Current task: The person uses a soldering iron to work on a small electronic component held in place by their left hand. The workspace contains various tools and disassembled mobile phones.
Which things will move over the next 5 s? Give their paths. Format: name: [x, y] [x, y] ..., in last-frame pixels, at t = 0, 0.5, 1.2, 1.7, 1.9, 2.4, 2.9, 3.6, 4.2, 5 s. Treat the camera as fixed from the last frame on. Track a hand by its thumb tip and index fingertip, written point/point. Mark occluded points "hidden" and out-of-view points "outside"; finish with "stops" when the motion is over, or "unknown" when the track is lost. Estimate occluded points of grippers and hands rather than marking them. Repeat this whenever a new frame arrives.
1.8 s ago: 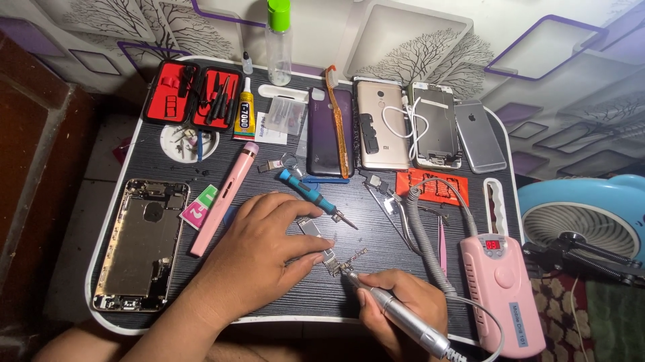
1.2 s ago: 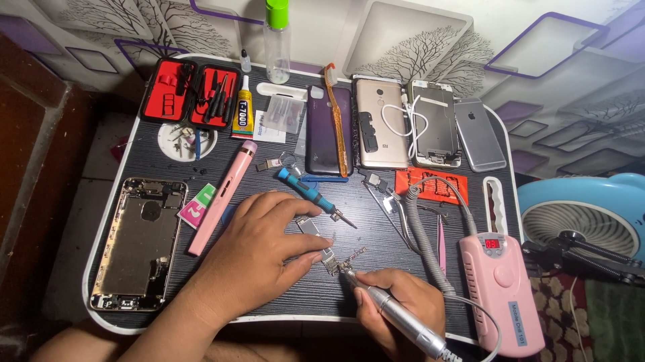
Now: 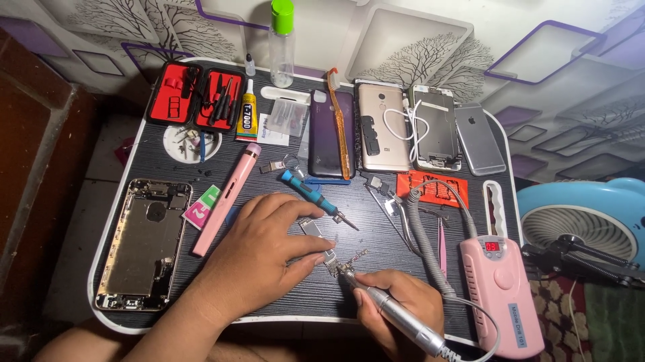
silver pen-shaped rotary tool: [395, 313] [417, 295] [402, 336] [373, 322] [371, 322] [370, 323] [370, 322] [369, 319] [368, 319] [383, 334]
left hand: [321, 259]/[330, 248] [317, 261]/[331, 244] [323, 255]/[328, 235] [320, 259]/[333, 245] [321, 259]/[331, 246] [321, 259]/[330, 249] [321, 259]/[331, 249] [323, 258]/[332, 249] [323, 258]/[332, 249] [322, 262]/[331, 256]
right hand: [356, 291]/[359, 280] [383, 274]/[382, 257] [369, 318]/[371, 291] [355, 310]/[362, 295] [354, 308]/[360, 297] [351, 301]/[356, 292] [351, 300]/[356, 290] [348, 296]/[356, 286] [348, 297]/[356, 286] [354, 307]/[358, 293]

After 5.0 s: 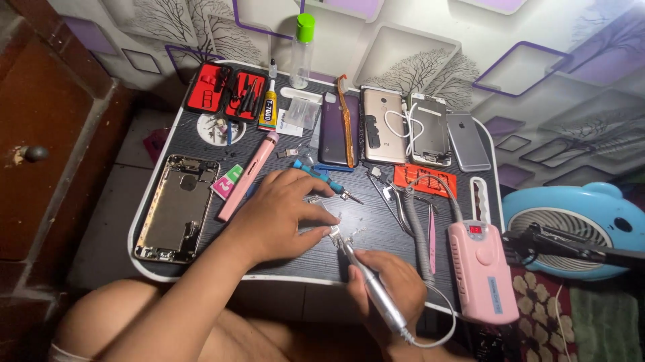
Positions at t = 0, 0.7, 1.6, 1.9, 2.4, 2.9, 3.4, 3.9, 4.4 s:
silver pen-shaped rotary tool: [377, 291] [376, 288] [369, 280] stops

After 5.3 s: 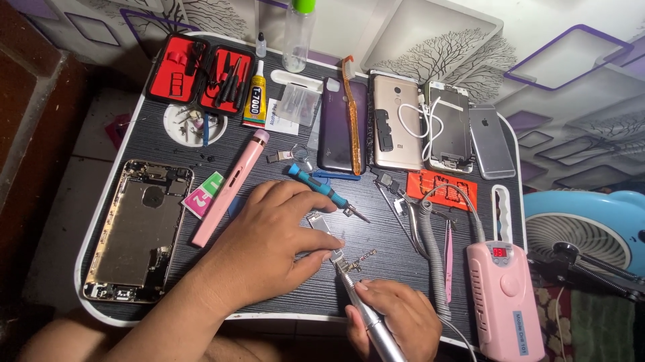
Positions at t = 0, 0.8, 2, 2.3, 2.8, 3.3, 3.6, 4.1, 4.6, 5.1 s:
silver pen-shaped rotary tool: [370, 319] [371, 318] [371, 316] [370, 317] [370, 316] [378, 330] [380, 334] [379, 330] stops

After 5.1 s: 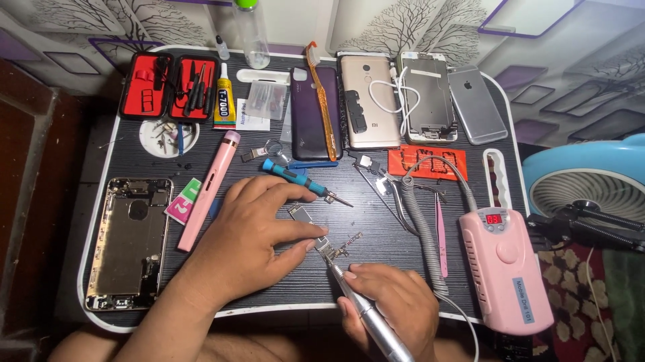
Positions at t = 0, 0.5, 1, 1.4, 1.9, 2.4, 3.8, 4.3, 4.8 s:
silver pen-shaped rotary tool: [366, 311] [365, 310] [365, 308] [366, 308] [385, 312] [416, 282] [405, 282] stops
left hand: [311, 245]/[324, 236] [311, 244]/[324, 236] [311, 243]/[324, 235] [311, 244]/[326, 235] [316, 243]/[325, 233] [311, 234]/[318, 227] [325, 315]/[319, 241] [320, 316]/[326, 237] [318, 315]/[326, 240]
right hand: [341, 294]/[347, 279] [341, 293]/[348, 279] [344, 294]/[350, 280] [346, 296]/[354, 281] [360, 296]/[362, 273] [362, 265]/[364, 250] [359, 267]/[359, 261] stops

